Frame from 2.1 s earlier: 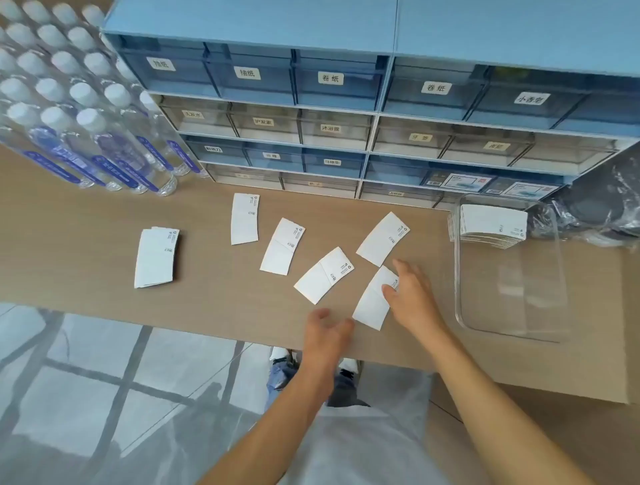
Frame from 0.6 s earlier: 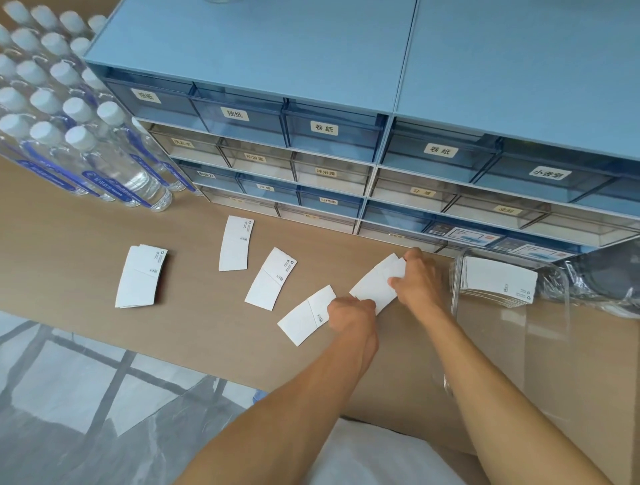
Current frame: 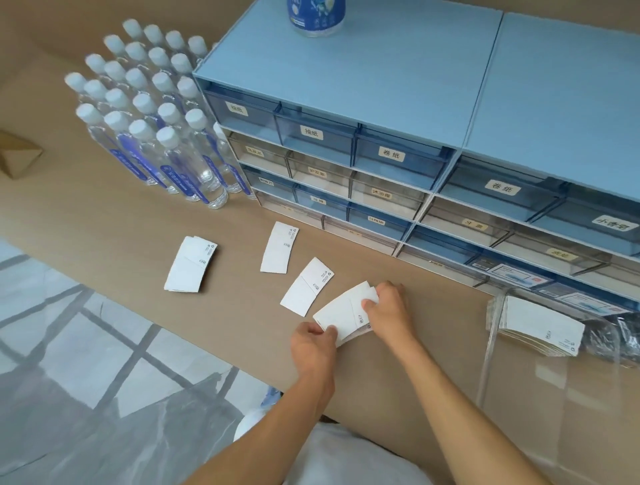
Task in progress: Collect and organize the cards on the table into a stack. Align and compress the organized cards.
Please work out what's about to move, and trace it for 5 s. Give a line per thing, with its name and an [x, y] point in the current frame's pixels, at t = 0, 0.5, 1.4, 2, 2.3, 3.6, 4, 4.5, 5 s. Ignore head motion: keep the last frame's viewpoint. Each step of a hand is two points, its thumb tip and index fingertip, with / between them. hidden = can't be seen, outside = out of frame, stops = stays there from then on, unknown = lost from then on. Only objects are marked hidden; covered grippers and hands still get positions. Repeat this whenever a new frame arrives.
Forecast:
white paper card (top of the stack): [346, 313] [329, 318] [301, 285] [278, 262] [267, 250] [350, 317] [374, 331] [379, 333] [379, 332]
left hand: [331, 331]/[325, 334] [313, 333]/[305, 334] [296, 305]/[292, 307] [279, 288]/[268, 291] [269, 270]/[260, 269] [330, 322]/[328, 307] [356, 332]/[356, 311] [357, 316]/[363, 308] [360, 309]/[372, 314]
right hand: [367, 300]/[374, 296] [347, 307]/[362, 297] [311, 276]/[322, 260] [288, 254]/[294, 235] [273, 239]/[275, 218] [370, 329]/[370, 312] [390, 346]/[397, 331] [406, 334]/[397, 329] [404, 337]/[394, 333]

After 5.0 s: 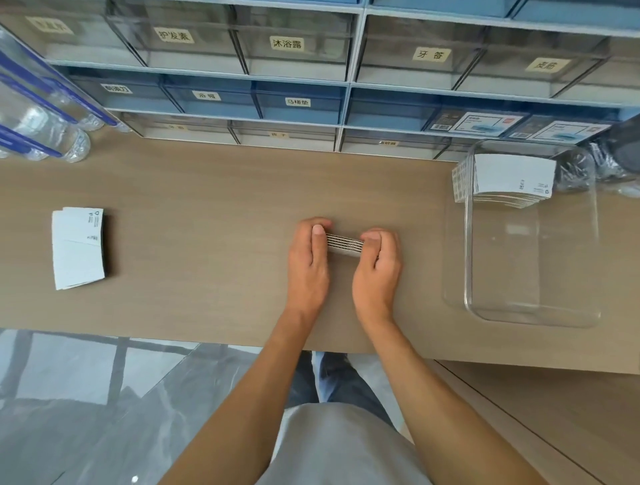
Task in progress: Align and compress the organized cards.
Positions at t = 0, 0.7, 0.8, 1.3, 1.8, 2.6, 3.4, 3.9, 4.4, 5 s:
white paper card (top of the stack): [345, 245] [343, 247] [342, 247] [349, 248] [284, 297] [76, 264] [62, 255] [65, 248] [183, 204] [336, 227]
small pile of white cards: [78, 247] [78, 247] [78, 247] [78, 247] [78, 247] [78, 247] [100, 253] [105, 248] [212, 227] hidden
left hand: [315, 226]/[331, 227] [340, 241]/[336, 237] [339, 250]/[334, 234] [325, 248]/[329, 242] [272, 309]/[256, 302] [75, 281]/[72, 300] [57, 269]/[50, 294] [69, 263]/[81, 272] [177, 216]/[167, 209] [318, 244]/[309, 211]
right hand: [373, 241]/[361, 240] [376, 244]/[364, 231] [375, 246]/[363, 232] [356, 257]/[356, 245] [301, 294]/[302, 279] [71, 243]/[75, 223] [55, 239]/[61, 215] [54, 239]/[56, 222] [190, 197]/[206, 183] [344, 242]/[355, 212]

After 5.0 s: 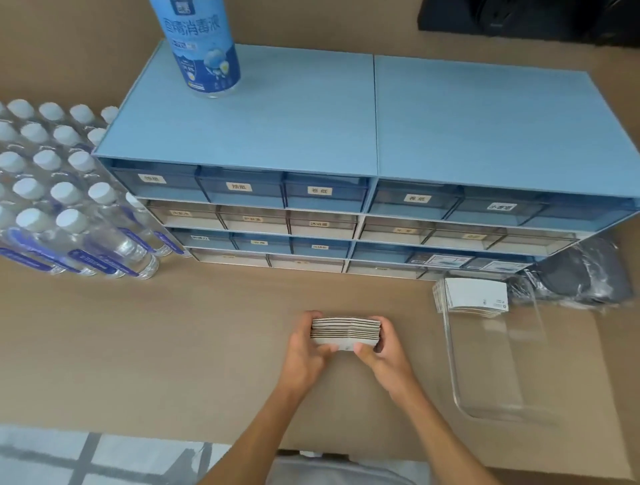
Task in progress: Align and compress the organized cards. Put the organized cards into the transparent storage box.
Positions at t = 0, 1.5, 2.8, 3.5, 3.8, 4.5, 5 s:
white paper card (top of the stack): [346, 335] [348, 340] [347, 341] [348, 340] [350, 338] [457, 328] [515, 341]
left hand: [332, 349]/[325, 321] [342, 348]/[340, 326] [323, 325]/[335, 336] [346, 345]/[341, 332] [345, 350]/[341, 326] [450, 327]/[438, 321] [523, 351]/[519, 360]
right hand: [353, 347]/[361, 323] [375, 326]/[364, 329] [368, 328]/[358, 332] [355, 338]/[357, 332] [356, 352]/[358, 331] [469, 341]/[464, 328] [518, 348]/[516, 356]

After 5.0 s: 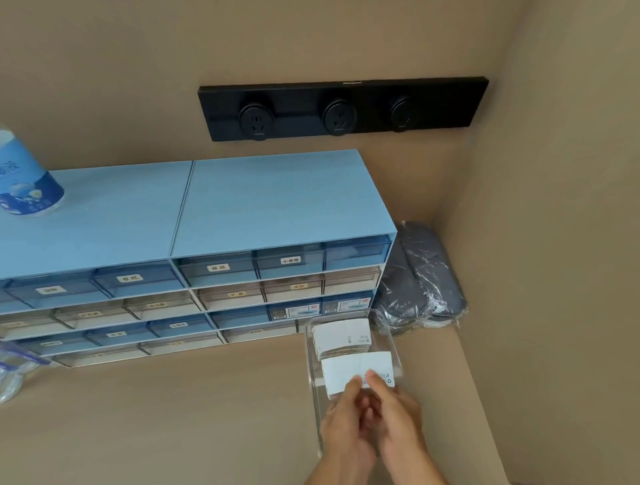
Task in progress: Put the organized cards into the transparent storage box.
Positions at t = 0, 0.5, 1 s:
white paper card (top of the stack): [358, 372] [348, 370] [346, 365]
left hand: [363, 380]/[363, 390] [352, 375]/[357, 387] [349, 369]/[353, 377]

